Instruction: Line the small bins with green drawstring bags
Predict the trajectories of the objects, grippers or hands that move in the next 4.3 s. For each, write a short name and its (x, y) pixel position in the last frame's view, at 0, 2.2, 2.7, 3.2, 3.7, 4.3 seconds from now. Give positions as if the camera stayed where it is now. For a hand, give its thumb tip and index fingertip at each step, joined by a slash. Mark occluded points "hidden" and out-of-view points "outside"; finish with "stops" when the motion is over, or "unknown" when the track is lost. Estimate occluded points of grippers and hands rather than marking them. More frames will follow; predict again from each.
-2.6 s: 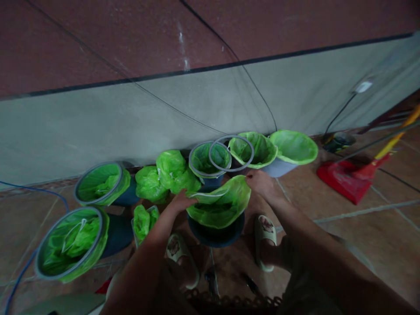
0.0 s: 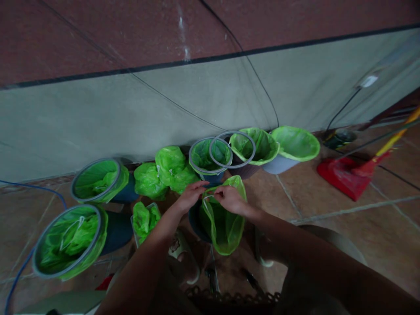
green drawstring bag, knotted shut: (224, 219) (210, 203) (212, 210) (219, 211) (218, 215) (213, 207)
left hand: (207, 190)/(211, 184) (186, 176)/(188, 170) (209, 164)/(210, 158) (231, 190)/(229, 198) (232, 203)/(236, 205) (216, 183)/(217, 191)
right hand: (216, 195)/(213, 199) (225, 189)/(225, 184) (214, 185)/(211, 179) (228, 165)/(228, 171) (226, 170)/(218, 162) (218, 186)/(216, 182)

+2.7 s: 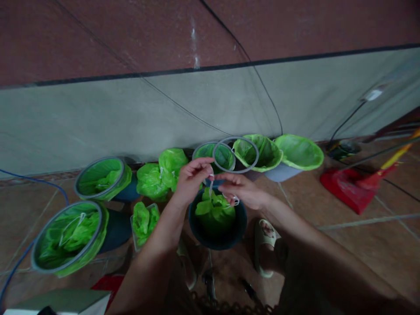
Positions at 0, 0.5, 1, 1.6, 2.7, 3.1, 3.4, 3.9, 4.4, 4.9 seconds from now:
left hand: (213, 167)/(214, 161) (233, 194)/(231, 202) (234, 207)/(238, 209) (219, 187)/(219, 195) (220, 191)/(227, 190) (217, 183)/(222, 179) (218, 184)/(223, 181) (218, 184)/(223, 182) (217, 185)/(222, 183) (203, 190)/(205, 196)
right hand: (217, 188)/(214, 182) (232, 169)/(232, 175) (230, 174)/(222, 166) (220, 189)/(219, 186) (223, 182)/(221, 180) (220, 183)/(220, 185) (220, 191)/(219, 193) (223, 184)/(222, 184) (225, 181)/(228, 187) (233, 187)/(246, 193)

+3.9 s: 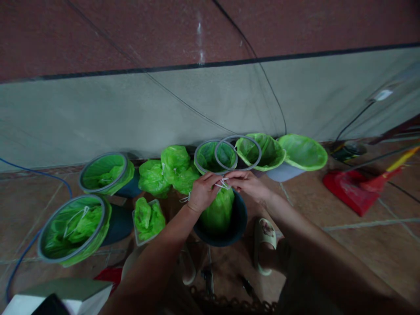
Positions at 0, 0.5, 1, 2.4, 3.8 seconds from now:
left hand: (221, 182)/(225, 180) (220, 183)/(224, 182) (205, 188)/(207, 193) (223, 189)/(219, 188) (222, 188)/(226, 181)
right hand: (225, 183)/(224, 182) (227, 179)/(230, 186) (235, 186)/(248, 192) (221, 191)/(223, 186) (220, 189)/(222, 192)

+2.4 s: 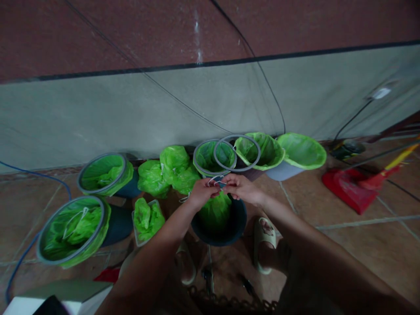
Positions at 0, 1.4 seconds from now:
left hand: (222, 189)/(218, 188) (221, 188)/(225, 181)

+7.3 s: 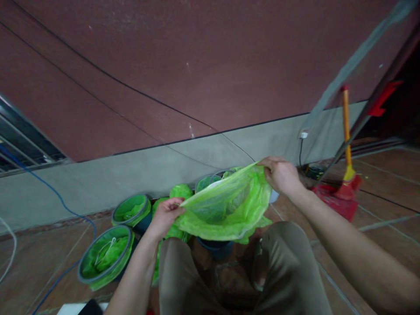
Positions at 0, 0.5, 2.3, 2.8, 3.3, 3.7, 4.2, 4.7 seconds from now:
loose green drawstring bag: (226, 208) (218, 191) (196, 239) (191, 260) (186, 274) (193, 264) (193, 250) (195, 229)
right hand: (266, 168)/(256, 166) (261, 214)/(256, 219) (224, 279)/(212, 268) (174, 296)/(167, 290) unknown

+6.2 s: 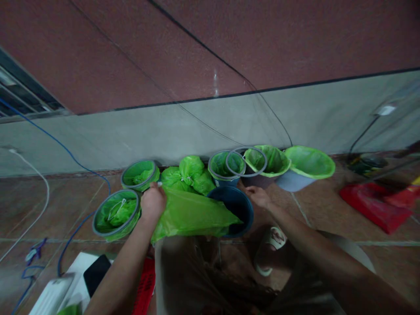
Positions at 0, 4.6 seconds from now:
loose green drawstring bag: (190, 216) (233, 214)
left hand: (161, 188)/(159, 188) (208, 196)/(211, 195)

